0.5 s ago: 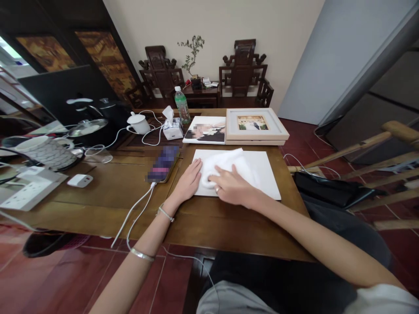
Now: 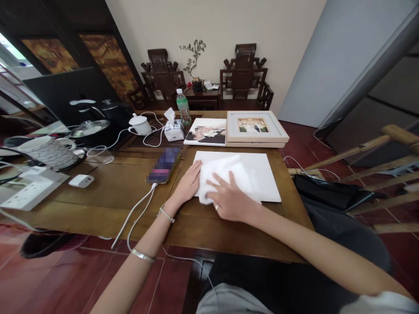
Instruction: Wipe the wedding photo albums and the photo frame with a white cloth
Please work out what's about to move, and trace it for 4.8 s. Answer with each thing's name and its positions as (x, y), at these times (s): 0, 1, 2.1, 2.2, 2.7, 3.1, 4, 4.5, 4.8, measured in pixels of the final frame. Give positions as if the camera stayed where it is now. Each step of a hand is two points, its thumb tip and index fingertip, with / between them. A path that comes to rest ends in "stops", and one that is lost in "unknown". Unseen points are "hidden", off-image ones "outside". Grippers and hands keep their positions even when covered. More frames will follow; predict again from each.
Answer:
white cloth: (227, 179) (224, 185) (266, 162) (269, 171) (264, 167) (261, 165) (236, 163) (234, 171) (234, 160)
right hand: (217, 201)/(207, 198) (222, 203)/(212, 206) (260, 162)/(252, 162) (266, 177)/(257, 178) (262, 171)/(253, 172) (254, 174)/(246, 175) (228, 175)/(219, 172) (233, 184)/(226, 189) (221, 174)/(213, 169)

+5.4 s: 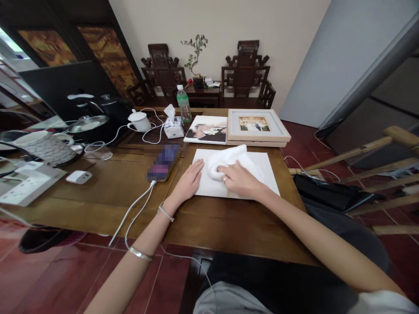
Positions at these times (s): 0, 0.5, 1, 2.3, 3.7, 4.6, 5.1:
white cloth: (232, 166) (213, 182) (228, 155) (264, 163) (249, 184) (240, 186) (230, 159)
left hand: (202, 173)/(206, 163) (192, 162)/(196, 154) (203, 172)/(206, 165) stops
right hand: (224, 176)/(216, 177) (211, 201)/(201, 205) (215, 158)/(208, 158) (261, 167)/(252, 168) (239, 200)/(229, 201) (228, 207)/(217, 202) (218, 169)/(210, 167)

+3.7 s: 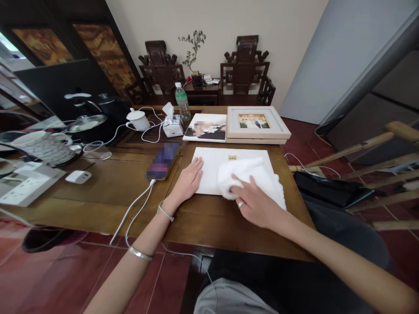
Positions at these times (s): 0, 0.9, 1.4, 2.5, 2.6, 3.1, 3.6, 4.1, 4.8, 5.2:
white cloth: (249, 181) (240, 184) (229, 157) (217, 179) (220, 181) (218, 150) (259, 152) (272, 194) (266, 176) (266, 172)
left hand: (202, 171)/(206, 161) (202, 171)/(205, 162) (201, 171)/(205, 162) (193, 161)/(198, 153) (196, 163)/(201, 156) (203, 171)/(206, 162) stops
right hand: (239, 198)/(229, 199) (228, 205)/(217, 200) (217, 168)/(210, 165) (214, 198)/(204, 204) (221, 196)/(214, 204) (205, 154)/(199, 154) (251, 151)/(244, 154) (280, 209)/(271, 216) (263, 193)/(254, 194) (264, 180)/(254, 181)

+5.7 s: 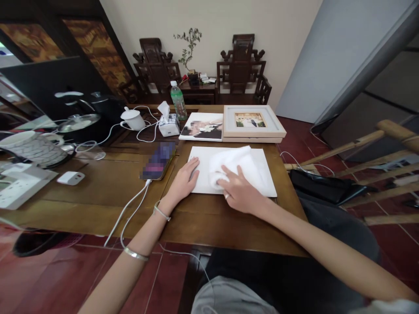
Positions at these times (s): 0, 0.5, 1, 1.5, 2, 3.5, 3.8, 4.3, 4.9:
white cloth: (236, 171) (233, 157) (229, 189) (227, 157) (220, 179) (267, 189) (257, 154) (266, 183) (255, 156)
right hand: (227, 191)/(216, 186) (223, 170)/(215, 166) (217, 215)/(207, 210) (212, 170)/(205, 164) (226, 193)/(219, 200) (278, 206)/(273, 210) (258, 161)/(252, 162) (269, 203)/(261, 205) (245, 159)/(237, 160)

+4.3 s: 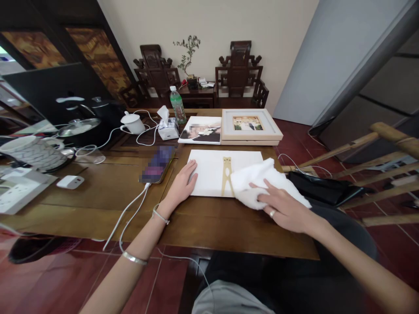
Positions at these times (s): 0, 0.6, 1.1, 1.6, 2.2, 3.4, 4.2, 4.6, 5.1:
white cloth: (263, 185) (252, 158) (232, 188) (222, 160) (231, 167) (264, 191) (256, 179) (251, 172) (234, 169)
right hand: (267, 204)/(258, 207) (242, 161)/(235, 162) (226, 215)/(214, 212) (207, 175)/(200, 170) (226, 180)/(220, 185) (272, 212)/(266, 217) (254, 197)/(245, 199) (251, 181)/(247, 184) (223, 189)/(213, 185)

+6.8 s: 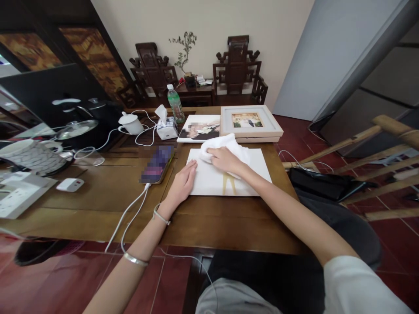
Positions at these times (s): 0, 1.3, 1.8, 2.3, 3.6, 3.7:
white cloth: (224, 152) (263, 166) (261, 173) (258, 168) (235, 154) (233, 159)
right hand: (213, 159)/(207, 162) (265, 174)/(260, 177) (255, 191)/(245, 192) (258, 174)/(251, 175) (227, 163)/(220, 165) (225, 174)/(217, 173)

